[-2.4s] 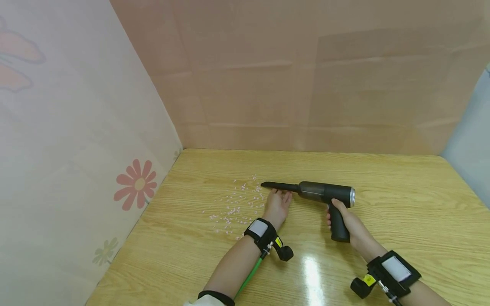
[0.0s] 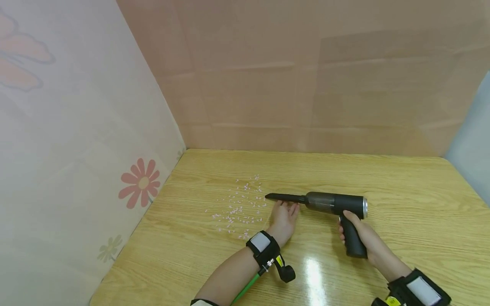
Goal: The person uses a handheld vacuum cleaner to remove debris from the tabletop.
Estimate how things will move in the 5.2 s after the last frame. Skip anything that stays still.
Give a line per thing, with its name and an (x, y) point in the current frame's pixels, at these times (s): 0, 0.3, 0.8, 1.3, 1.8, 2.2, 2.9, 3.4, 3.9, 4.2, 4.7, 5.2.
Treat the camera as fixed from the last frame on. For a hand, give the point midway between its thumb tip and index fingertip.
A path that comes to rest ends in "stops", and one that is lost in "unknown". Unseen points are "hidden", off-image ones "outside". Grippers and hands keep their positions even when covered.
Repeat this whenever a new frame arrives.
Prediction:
black handheld vacuum cleaner: (330, 203) (331, 205) (333, 208) (335, 211) (332, 212) (328, 213) (328, 215) (329, 218) (332, 220) (335, 224) (333, 226) (329, 226)
left hand: (287, 201) (287, 204) (289, 208) (290, 209) (287, 211) (284, 214) (284, 216) (285, 221) (287, 225) (288, 226) (281, 225) (277, 227)
right hand: (346, 219) (346, 221) (350, 225) (351, 229) (349, 230) (345, 232) (346, 235) (346, 237) (351, 240) (353, 244) (352, 247) (347, 247)

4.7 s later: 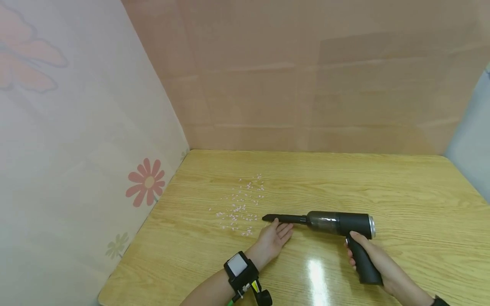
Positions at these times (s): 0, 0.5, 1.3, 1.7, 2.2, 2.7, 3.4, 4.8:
black handheld vacuum cleaner: (335, 223) (331, 223) (324, 222) (325, 225) (323, 231) (318, 233) (312, 233) (309, 229)
left hand: (283, 223) (279, 225) (274, 225) (274, 230) (272, 235) (268, 238) (262, 237) (259, 233)
right hand: (353, 243) (348, 242) (342, 241) (344, 246) (344, 252) (339, 254) (331, 253) (326, 249)

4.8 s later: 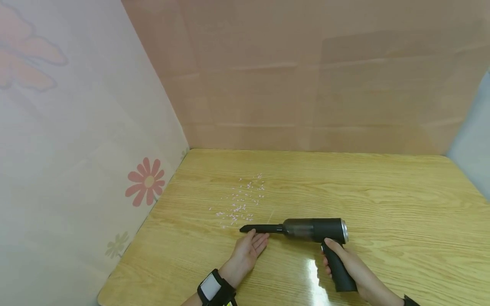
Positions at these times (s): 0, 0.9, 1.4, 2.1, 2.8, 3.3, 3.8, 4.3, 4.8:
black handheld vacuum cleaner: (309, 229) (314, 230) (311, 228) (312, 227) (314, 226) (311, 224) (306, 221) (306, 218) (303, 215)
left hand: (260, 233) (265, 230) (264, 229) (264, 227) (266, 227) (263, 225) (260, 222) (260, 218) (259, 215)
right hand: (327, 250) (331, 249) (328, 248) (330, 247) (331, 246) (327, 243) (322, 239) (321, 235) (318, 232)

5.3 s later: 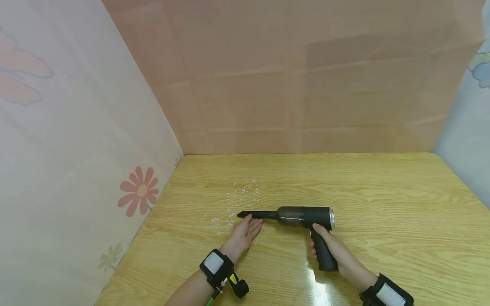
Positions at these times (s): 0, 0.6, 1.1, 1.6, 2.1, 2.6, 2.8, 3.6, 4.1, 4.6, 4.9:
black handheld vacuum cleaner: (300, 217) (308, 218) (314, 217) (313, 214) (310, 213) (310, 211) (311, 211) (315, 208) (314, 205) (313, 203) (311, 201)
left hand: (257, 219) (264, 219) (268, 217) (268, 215) (266, 213) (267, 211) (268, 210) (272, 207) (272, 203) stops
right hand: (315, 233) (324, 236) (329, 235) (328, 232) (325, 229) (325, 227) (327, 227) (330, 225) (329, 221) (327, 218) (325, 216)

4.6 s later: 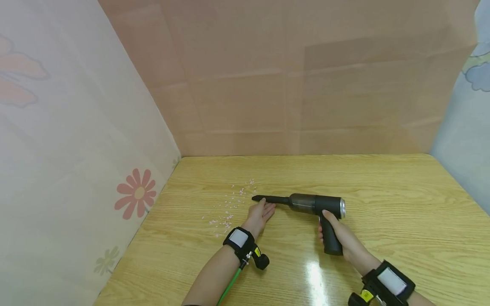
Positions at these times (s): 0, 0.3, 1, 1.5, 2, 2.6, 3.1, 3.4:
black handheld vacuum cleaner: (311, 204) (309, 202) (309, 201) (309, 199) (308, 196) (305, 194) (304, 191) hidden
left hand: (270, 202) (268, 201) (268, 199) (269, 197) (273, 194) stops
right hand: (325, 219) (323, 218) (322, 217) (322, 213) (322, 210) (318, 207) (317, 205) unknown

